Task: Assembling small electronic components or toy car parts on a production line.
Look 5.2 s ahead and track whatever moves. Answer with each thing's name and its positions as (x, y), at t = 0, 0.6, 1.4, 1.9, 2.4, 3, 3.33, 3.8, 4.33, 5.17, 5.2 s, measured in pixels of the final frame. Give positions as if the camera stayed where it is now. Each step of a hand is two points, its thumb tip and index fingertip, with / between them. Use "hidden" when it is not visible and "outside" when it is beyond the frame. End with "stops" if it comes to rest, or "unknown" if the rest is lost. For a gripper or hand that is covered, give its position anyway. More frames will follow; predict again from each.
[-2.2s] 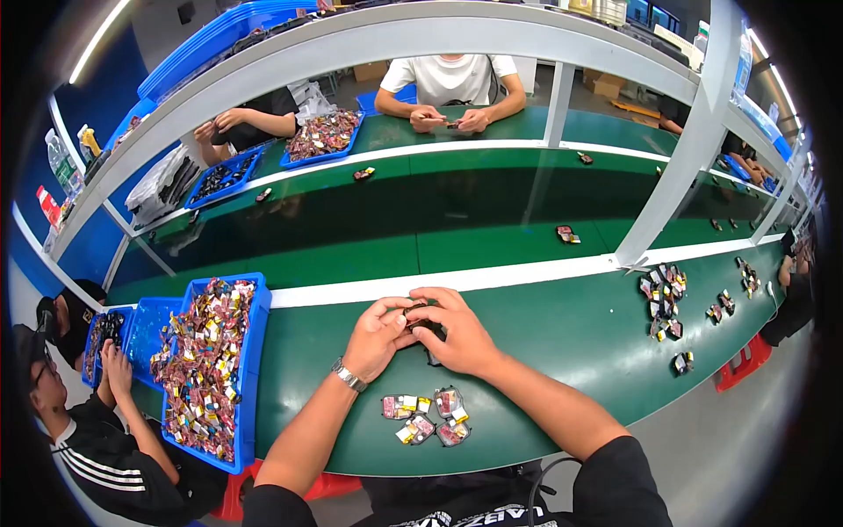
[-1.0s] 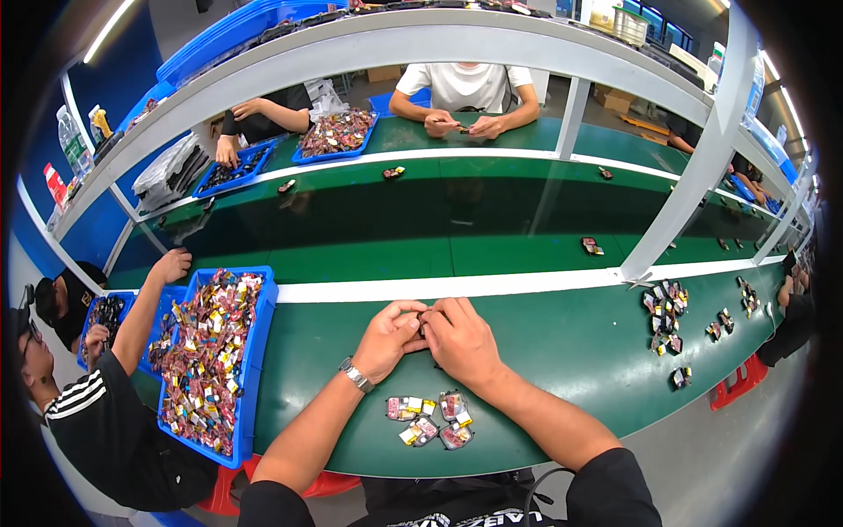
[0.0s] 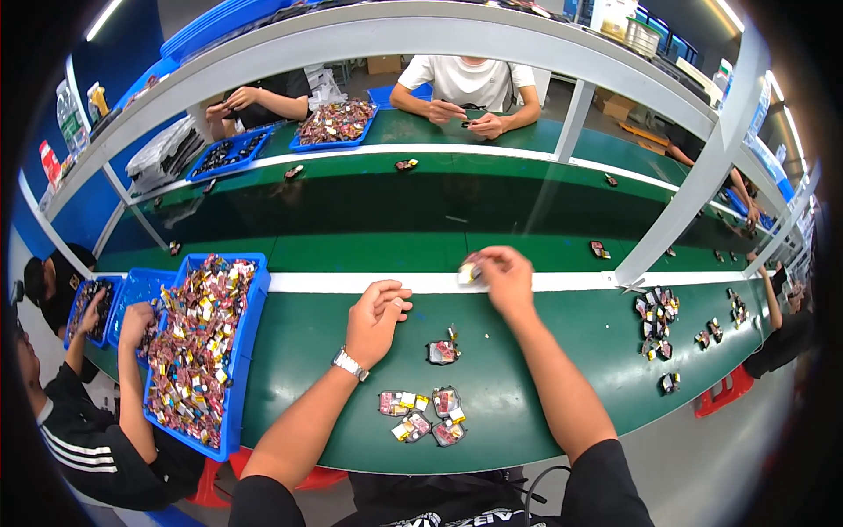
black plastic shell with red circuit board and battery: (470, 273) (559, 248) stops
black plastic shell with red circuit board and battery: (443, 352) (443, 353) (436, 332) (432, 326) stops
left hand: (397, 300)/(401, 287) (404, 307)/(413, 305) (429, 326)/(438, 314) (423, 324)/(434, 309) (423, 332)/(435, 311) (422, 327)/(434, 312) (423, 330)/(433, 314) (417, 324)/(426, 310) stops
right hand: (481, 260)/(478, 258) (457, 348)/(439, 336) (448, 335)/(454, 328) (441, 336)/(438, 330) (437, 343)/(434, 336) (435, 338)/(432, 327) (437, 338)/(431, 327) (433, 338)/(428, 325) (434, 337)/(426, 325) (435, 330)/(435, 320) (434, 331)/(434, 321)

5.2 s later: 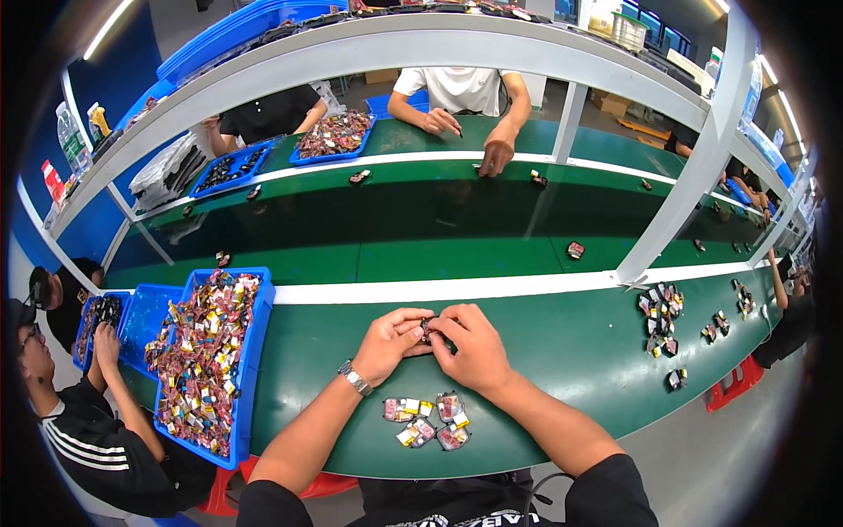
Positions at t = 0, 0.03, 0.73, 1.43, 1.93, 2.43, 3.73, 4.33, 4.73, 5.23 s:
black plastic shell with red circuit board and battery: (429, 331) (429, 331) (429, 325) (485, 257) (554, 261) stops
black plastic shell with red circuit board and battery: (223, 258) (223, 258) (223, 258) (223, 258) (223, 258) hidden (403, 325) (431, 353) (439, 325) (422, 330)
left hand: (421, 329)/(430, 315) (421, 330)/(429, 315) (420, 327)/(428, 313) (400, 310)/(406, 300) (344, 265)/(347, 257) (257, 245)/(250, 242) (381, 312)/(379, 279) (415, 335)/(426, 301) (391, 321)/(390, 283) (372, 305)/(379, 290)
right hand: (437, 335)/(436, 326) (436, 336)/(435, 326) (436, 336)/(435, 325) (477, 261)/(484, 250) (431, 302)/(429, 286) (443, 285)/(440, 279) (468, 299)/(465, 293) (453, 308)/(440, 297) (425, 324)/(423, 314) (410, 330)/(410, 318)

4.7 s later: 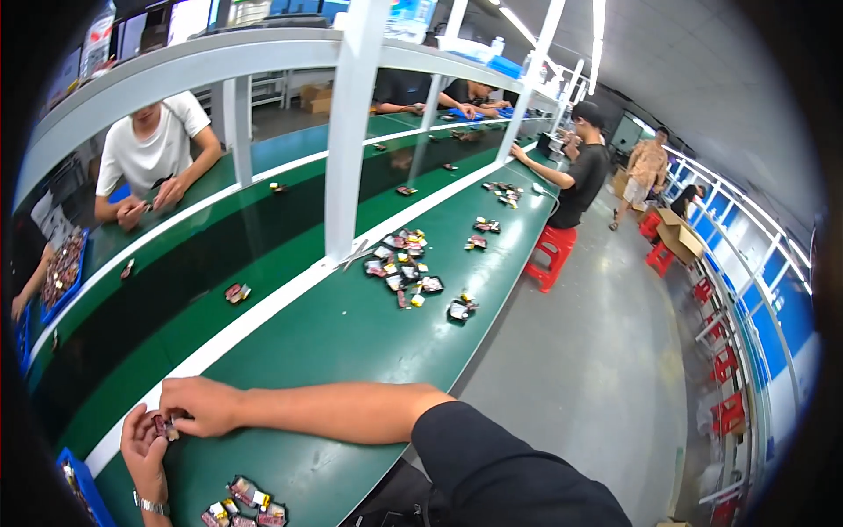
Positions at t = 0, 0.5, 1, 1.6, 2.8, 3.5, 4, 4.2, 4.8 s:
black plastic shell with red circuit board and battery: (165, 426) (157, 438) (150, 434) (154, 435) (164, 440) (175, 441) (162, 434) stops
left hand: (161, 438)/(140, 402) (136, 434)/(137, 414) (156, 425)/(161, 410) (164, 426)/(165, 411) (170, 435)/(169, 424) (169, 434)/(170, 428) (171, 431)/(167, 412) stops

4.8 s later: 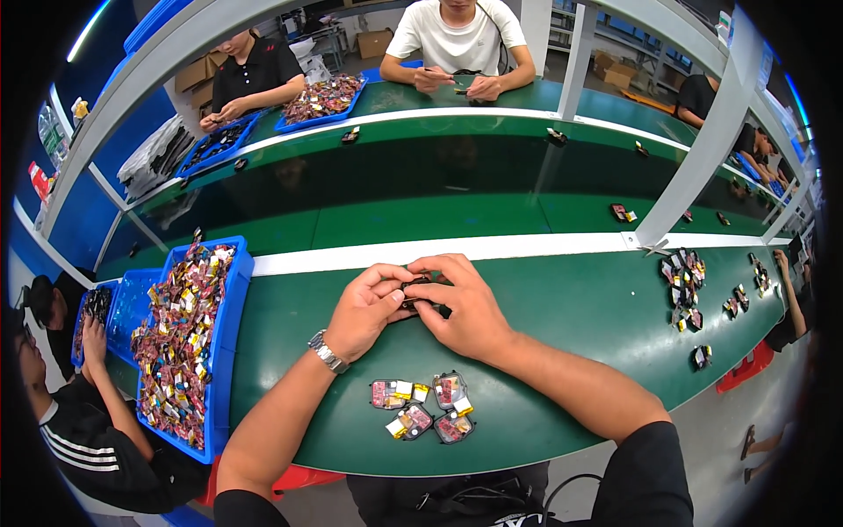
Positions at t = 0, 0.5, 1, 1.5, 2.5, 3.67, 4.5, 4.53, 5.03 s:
black plastic shell with red circuit board and battery: (414, 291) (428, 290) (410, 280) (385, 288) (418, 309) (435, 229) stops
black plastic shell with red circuit board and battery: (448, 390) (448, 390) (448, 390) (448, 390) (448, 390) (426, 281) (411, 273) stops
left hand: (400, 294)/(408, 278) (398, 292)/(406, 272) (402, 283)/(414, 262) (399, 280)/(410, 261) (403, 274)/(405, 263) (415, 253)/(420, 245) (415, 256)/(423, 237) (414, 258)/(424, 240) (410, 273)/(422, 254)
right hand: (423, 303)/(413, 293) (422, 303)/(418, 292) (424, 297)/(412, 284) (425, 286)/(417, 272) (420, 281)/(421, 272) (430, 265)/(429, 245) (426, 278)/(418, 262) (426, 278)/(418, 262) (432, 288)/(423, 277)

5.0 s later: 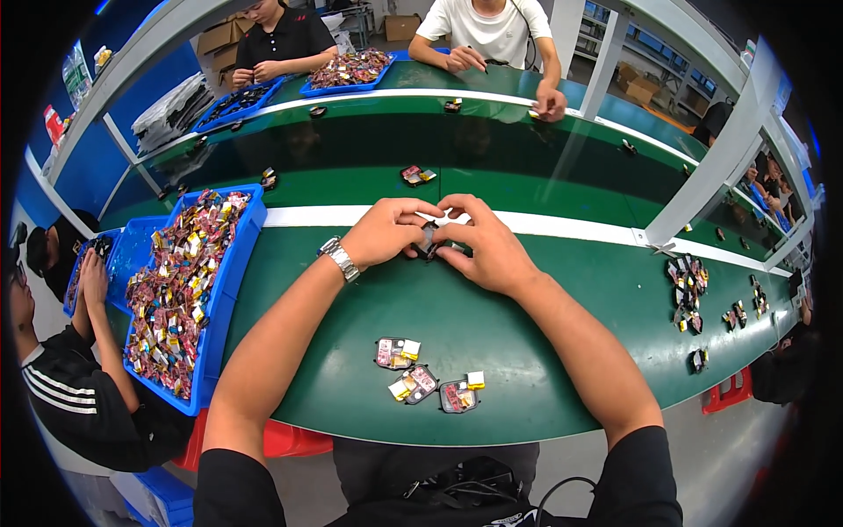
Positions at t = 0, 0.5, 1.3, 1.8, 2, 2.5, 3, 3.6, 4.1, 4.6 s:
black plastic shell with red circuit board and battery: (429, 238) (436, 229) (442, 228) (443, 227) (445, 219) (452, 219) (450, 218) (440, 220) (439, 219) (469, 210)
left hand: (426, 238)/(439, 222) (431, 233)/(443, 214) (431, 233)/(444, 214) (431, 225)/(441, 212) (432, 222)/(442, 207) (429, 224)/(440, 207) (435, 216)/(443, 202) (436, 216)/(444, 203) (437, 216)/(444, 205) (434, 213)/(435, 191)
right hand: (447, 254)/(439, 242) (447, 248)/(446, 240) (447, 240)/(445, 232) (443, 241)/(436, 227) (443, 236)/(437, 222) (445, 237)/(441, 225) (450, 224)/(449, 213) (450, 225)/(449, 217) (449, 223)/(450, 219) (465, 208)/(469, 192)

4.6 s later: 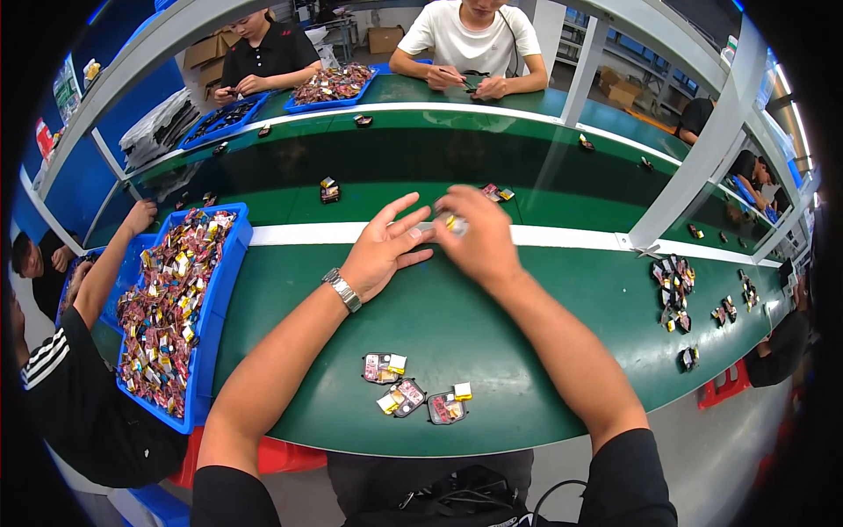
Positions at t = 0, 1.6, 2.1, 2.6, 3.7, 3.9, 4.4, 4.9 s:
black plastic shell with red circuit board and battery: (497, 194) (416, 212) (419, 218) (425, 221) (420, 216) (424, 218) (428, 230) (419, 229)
black plastic shell with red circuit board and battery: (452, 224) (625, 206) stops
left hand: (418, 227)/(419, 205) (403, 214)/(420, 194) (399, 217)/(417, 199) (412, 220)/(423, 204) (401, 220)/(416, 200) (401, 223)/(416, 203) (406, 227)/(426, 219) (413, 226)/(412, 211)
right hand: (449, 220)/(452, 204) (426, 237)/(431, 203) (420, 248)/(425, 209) (422, 242)/(426, 207) (416, 240)/(419, 213) (414, 242)/(415, 213) (419, 243)/(419, 221) (420, 240)/(411, 212)

